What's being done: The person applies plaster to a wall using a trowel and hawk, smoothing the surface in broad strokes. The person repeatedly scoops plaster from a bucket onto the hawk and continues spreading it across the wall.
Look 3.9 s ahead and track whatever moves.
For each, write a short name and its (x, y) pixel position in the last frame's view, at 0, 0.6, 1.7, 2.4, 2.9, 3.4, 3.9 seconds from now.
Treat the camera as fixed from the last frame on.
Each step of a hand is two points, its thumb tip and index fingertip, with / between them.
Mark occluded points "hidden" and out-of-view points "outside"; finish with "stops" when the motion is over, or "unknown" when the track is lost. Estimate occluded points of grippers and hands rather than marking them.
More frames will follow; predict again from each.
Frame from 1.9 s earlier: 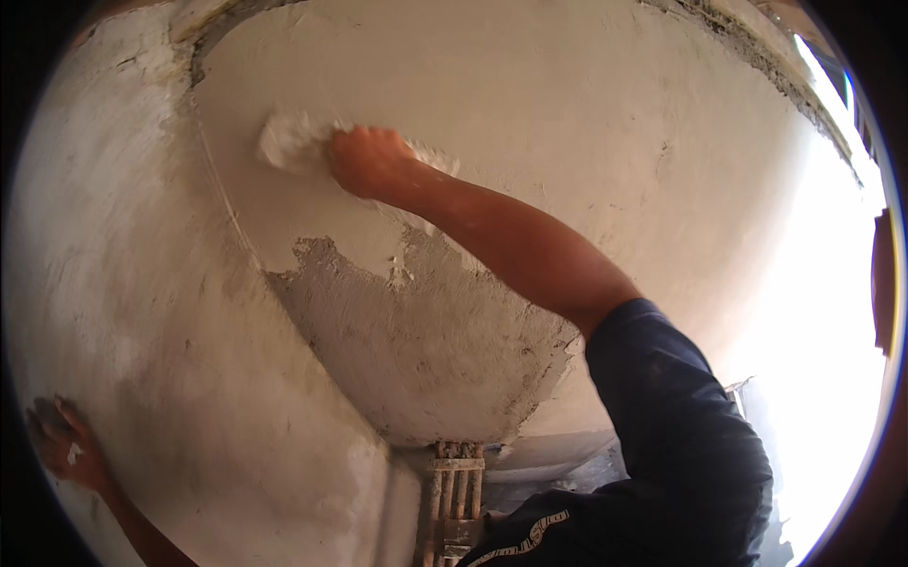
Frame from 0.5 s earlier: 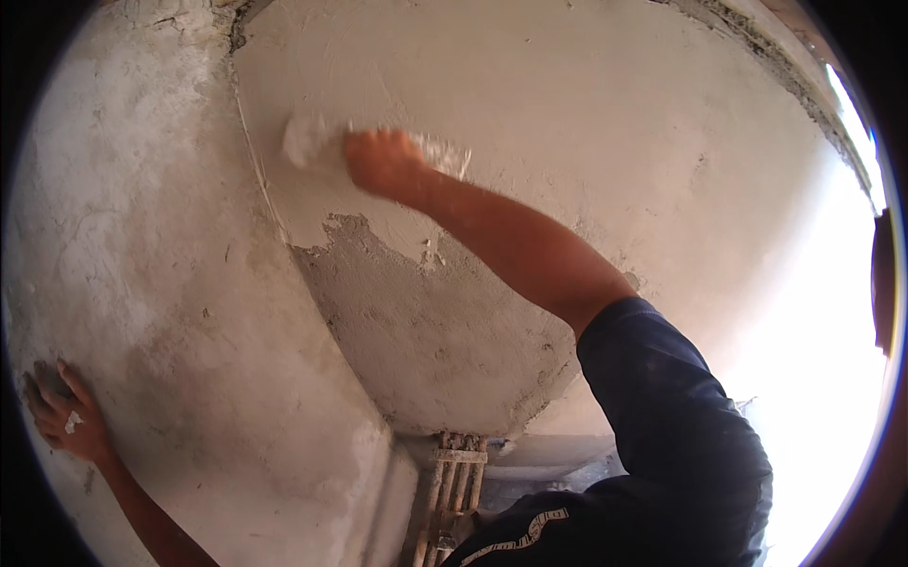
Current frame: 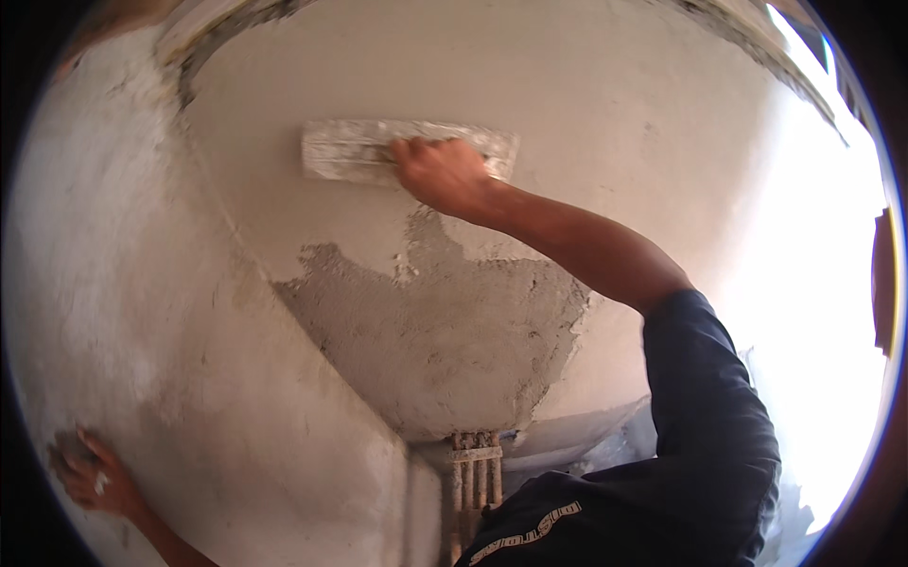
rectangular metal plastering trowel: (409, 153) (465, 165) (327, 223) (310, 314) (257, 222) (268, 176) (493, 130)
right hand: (414, 176)/(401, 155) (468, 184)/(478, 174) (315, 222)/(315, 215) (319, 355)/(321, 349) (237, 257)/(250, 262) (246, 206)/(262, 202) (465, 136)/(474, 162)

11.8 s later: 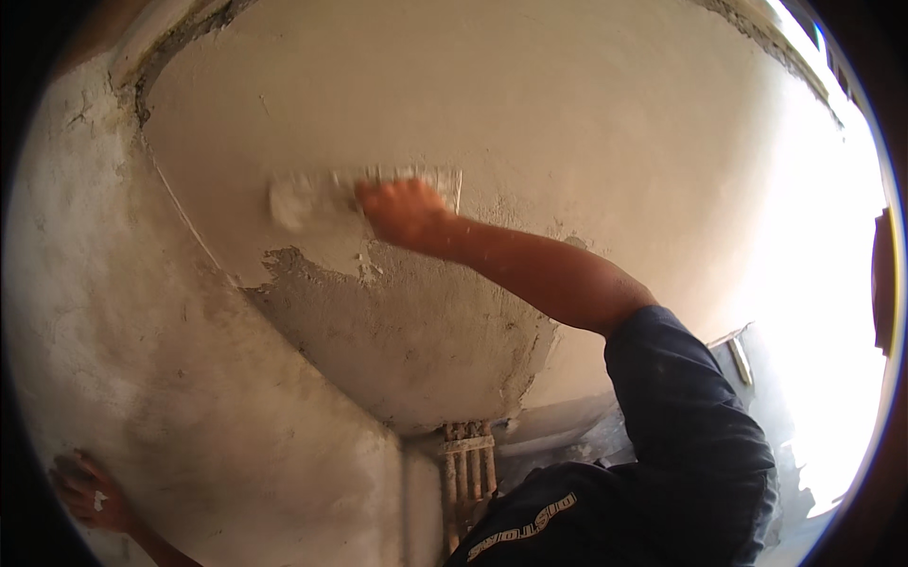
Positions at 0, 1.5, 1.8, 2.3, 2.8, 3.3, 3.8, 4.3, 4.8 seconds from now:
rectangular metal plastering trowel: (366, 201) (511, 360) (564, 369) (560, 377) (565, 379) (568, 362) (487, 273) (274, 106) (318, 213)
right hand: (376, 209)/(376, 192) (538, 376)/(540, 371) (580, 389)/(584, 386) (576, 395)/(582, 394) (579, 398)/(586, 397) (580, 377)/(579, 380) (515, 267)/(479, 274) (263, 137)/(293, 135) (315, 253)/(332, 234)

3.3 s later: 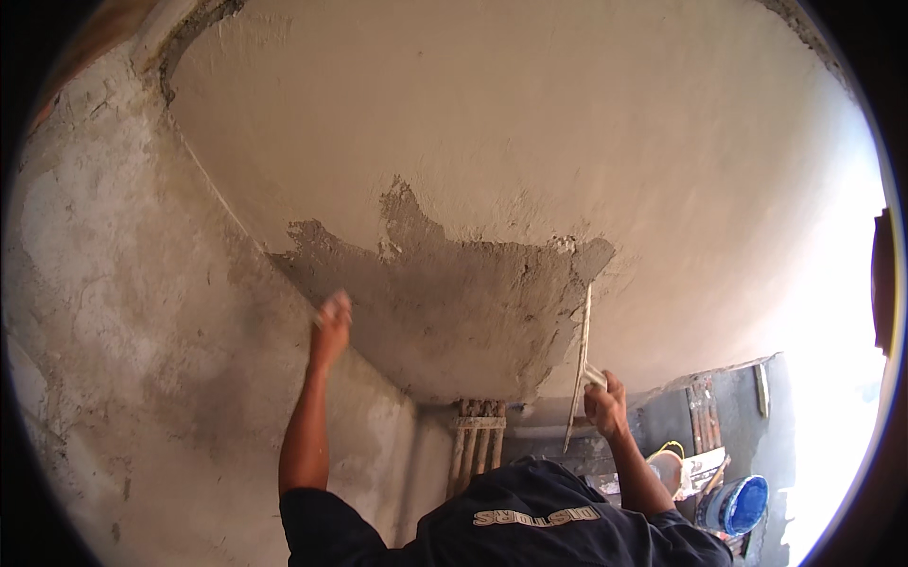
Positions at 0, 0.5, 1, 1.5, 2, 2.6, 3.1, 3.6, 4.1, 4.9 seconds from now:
rectangular metal plastering trowel: (582, 366) (505, 267) (292, 87) (345, 187) (265, 48) (350, 195) (352, 149) (317, 61) (376, 252) (466, 239)
left hand: (341, 310)/(333, 295) (141, 377)/(120, 360) (117, 387)/(97, 386) (116, 391)/(100, 390) (117, 392)/(101, 391) (117, 392)/(103, 389) (116, 396)/(101, 395) (116, 392)/(102, 391) stops
right hand: (591, 385)/(590, 387) (534, 265)/(497, 266) (281, 119)/(313, 114) (339, 226)/(359, 208) (249, 52)/(282, 23) (344, 201)/(355, 169) (344, 163)/(371, 135) (297, 58)/(349, 43) (367, 260)/(379, 234) (448, 246)/(476, 223)

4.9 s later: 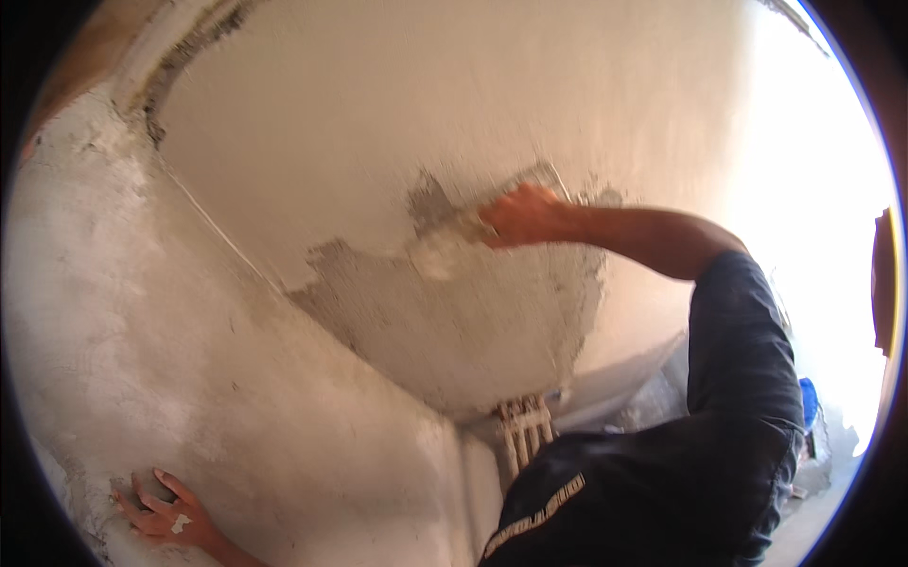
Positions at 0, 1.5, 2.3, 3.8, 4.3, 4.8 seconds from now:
rectangular metal plastering trowel: (485, 224) (529, 343) (592, 354) (339, 341) (224, 230) (327, 351)
left hand: (148, 476)/(127, 479) (321, 518)/(294, 511) (482, 504)/(452, 493) (194, 469)/(164, 468) stops
right hand: (472, 234)/(489, 209) (552, 361)/(554, 358) (603, 386)/(603, 380) (337, 362)/(343, 356) (211, 262)/(225, 258) (325, 376)/(330, 373)

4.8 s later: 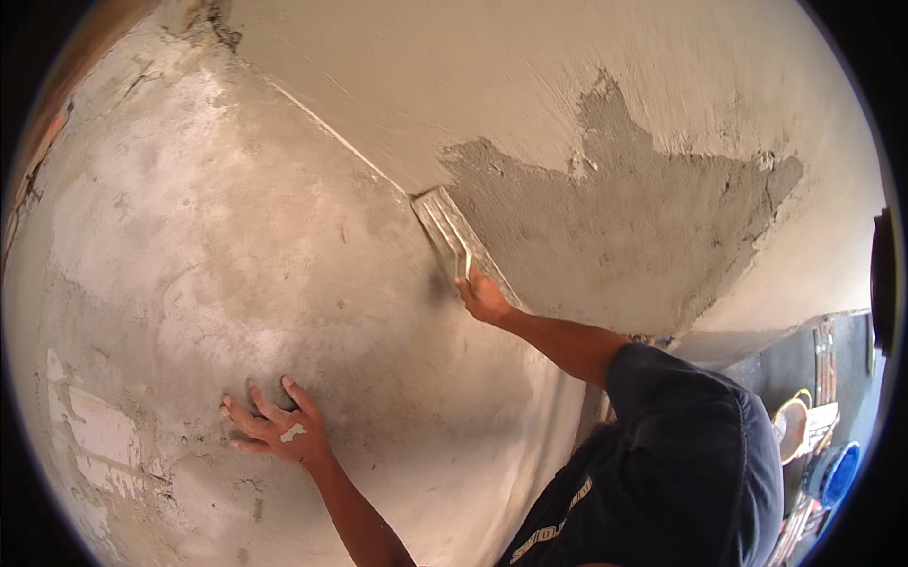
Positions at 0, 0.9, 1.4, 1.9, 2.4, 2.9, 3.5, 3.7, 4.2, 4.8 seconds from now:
rectangular metal plastering trowel: (461, 252) (424, 182) (413, 131) (577, 136) (404, 127) (479, 147) (498, 85) (574, 79) (734, 335) (766, 344)
left hand: (283, 382)/(248, 385) (283, 377)/(253, 378) (279, 382)/(251, 383) (282, 378)/(251, 379) (278, 380)/(246, 383) (291, 371)/(250, 377) (278, 376)/(242, 380) (275, 378)/(238, 381) (509, 386)/(505, 384) (729, 360)/(714, 354)
right hand: (455, 280)/(461, 276) (429, 224)/(436, 207) (411, 177)/(427, 172) (534, 183)/(537, 171) (403, 165)/(422, 158) (473, 198)/(480, 184) (494, 139)/(501, 136) (575, 146)/(575, 138) (724, 367)/(729, 362) (747, 374)/(751, 365)

